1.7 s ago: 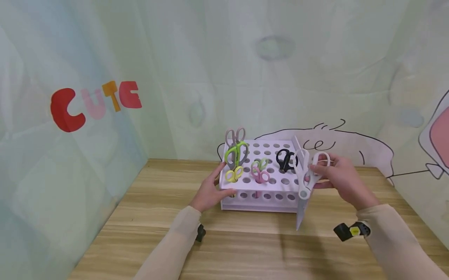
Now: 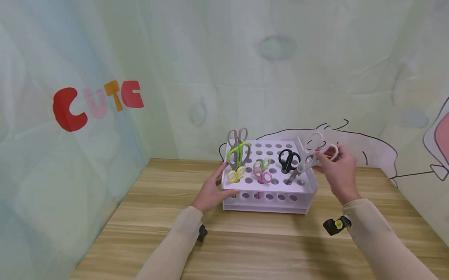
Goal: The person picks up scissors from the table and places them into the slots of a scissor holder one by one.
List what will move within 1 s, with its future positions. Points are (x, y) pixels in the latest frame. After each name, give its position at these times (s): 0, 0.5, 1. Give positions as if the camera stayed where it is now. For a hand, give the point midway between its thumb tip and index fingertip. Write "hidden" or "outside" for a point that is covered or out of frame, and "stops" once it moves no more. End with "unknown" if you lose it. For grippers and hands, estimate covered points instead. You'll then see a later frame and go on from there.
large white scissors: (307, 162) (300, 166) (294, 169)
right hand: (308, 150) (297, 156) (290, 161)

